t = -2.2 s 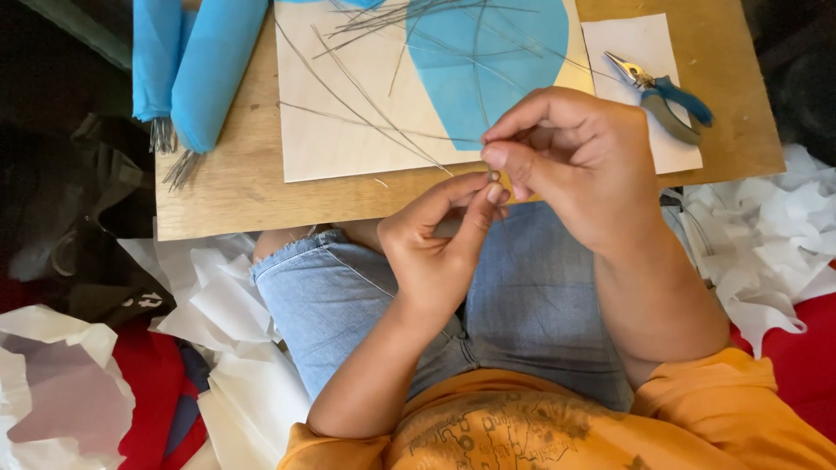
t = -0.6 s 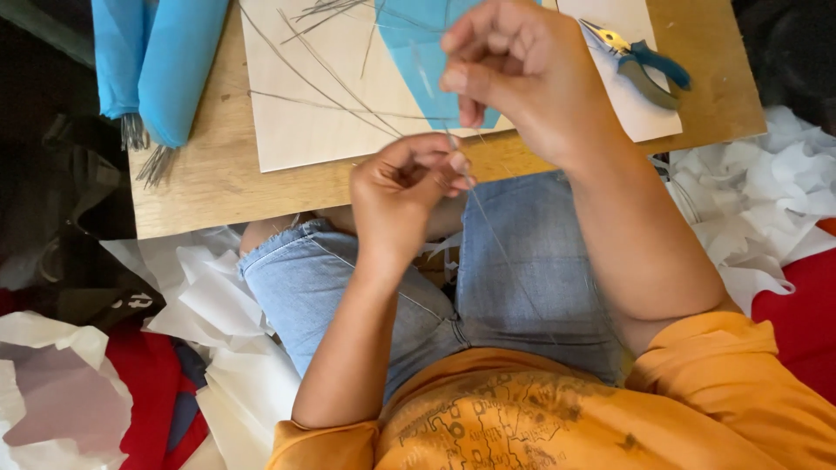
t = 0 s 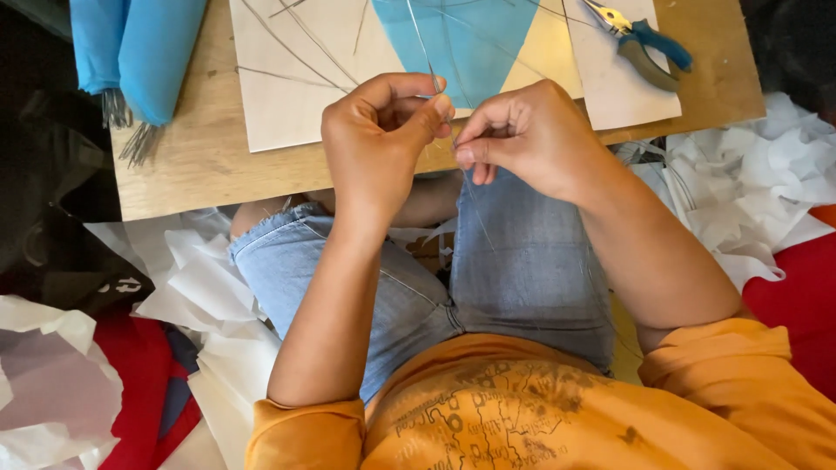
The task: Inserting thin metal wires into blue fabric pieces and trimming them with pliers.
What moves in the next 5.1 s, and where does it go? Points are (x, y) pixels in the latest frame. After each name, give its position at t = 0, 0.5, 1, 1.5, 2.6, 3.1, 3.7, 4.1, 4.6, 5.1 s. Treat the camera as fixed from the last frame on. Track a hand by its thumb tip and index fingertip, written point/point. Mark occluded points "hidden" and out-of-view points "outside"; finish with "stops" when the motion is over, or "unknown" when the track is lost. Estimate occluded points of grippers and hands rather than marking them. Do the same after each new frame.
thin metal wire: (443, 111) (438, 123) (467, 148) (452, 169) (460, 179) (465, 182) (457, 199) (457, 203) (452, 211) (407, 303)
left hand: (445, 106)/(436, 88) (443, 109)/(436, 92) (474, 195)/(471, 187) (456, 185)/(453, 174) (449, 189)/(442, 173) (486, 232)/(480, 226) (476, 225)/(468, 220) (480, 228)/(472, 222) (468, 230)/(464, 225) (459, 309)/(460, 314)
right hand: (465, 156)/(460, 154) (447, 162)/(446, 163) (464, 130)/(464, 128) (465, 142)/(457, 133) (478, 220)/(470, 214) (474, 208)/(475, 201) (488, 262)/(485, 259) (491, 267)/(489, 264) (489, 261)/(486, 254) (486, 332)/(487, 324)

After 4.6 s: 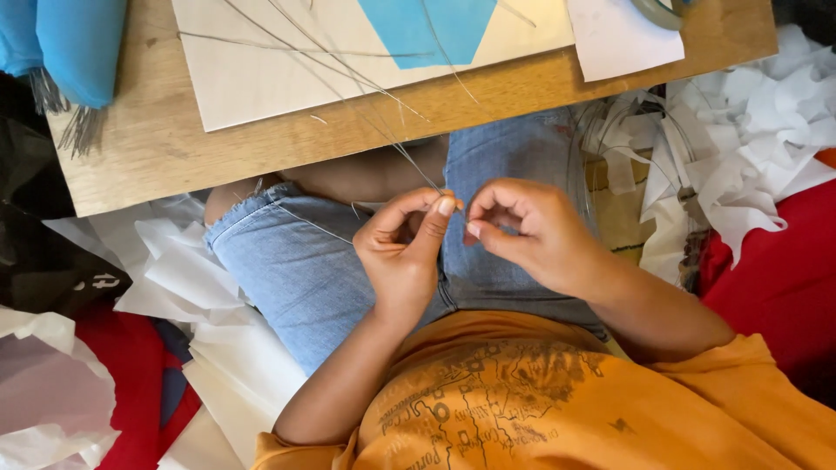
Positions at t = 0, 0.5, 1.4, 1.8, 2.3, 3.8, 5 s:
blue and grey needle-nose pliers: (660, 9) (660, 9) (660, 9) outside hidden (488, 218) (515, 182)
thin metal wire: (428, 180) (387, 283) (491, 215) (491, 203) (495, 184) (386, 255) (467, 176)
left hand: (448, 203)/(443, 197) (444, 287)/(444, 293) (477, 220)/(489, 217) (478, 207)/(494, 212) (483, 189)/(499, 197) (477, 216)/(489, 216) (454, 186)/(469, 181)
right hand: (474, 234)/(470, 227) (474, 307)/(475, 298) (581, 84)/(568, 82) outside unknown

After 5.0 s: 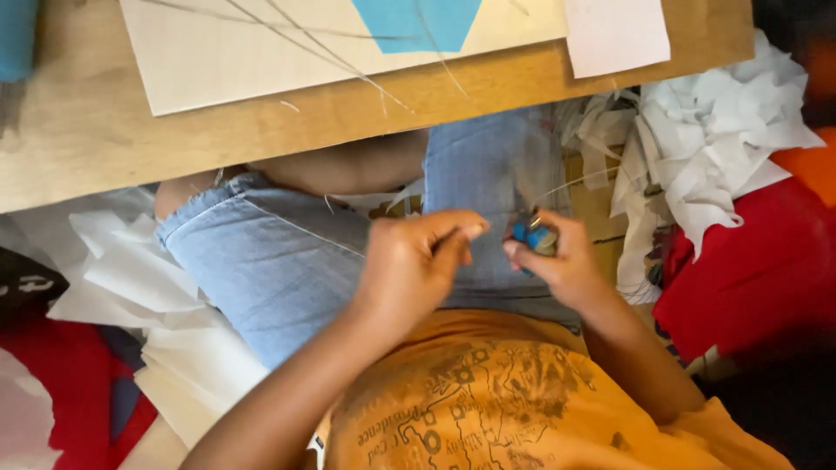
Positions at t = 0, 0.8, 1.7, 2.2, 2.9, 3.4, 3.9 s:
blue and grey needle-nose pliers: (532, 235) (474, 265) (684, 280) outside outside stops
thin metal wire: (481, 228) hidden hidden (388, 221) (412, 134) (396, 146) (372, 145)
left hand: (465, 238)/(483, 235) (527, 218)/(531, 230) (388, 190)/(397, 187) (344, 181)/(340, 166) (368, 102)/(390, 48) (364, 78)/(390, 52) (282, 38)/(309, 22)
right hand: (502, 251)/(510, 243) (447, 271)/(455, 244) (683, 284)/(681, 260) outside (455, 202)/(416, 180) (438, 208)/(404, 196) (435, 213)/(404, 214)

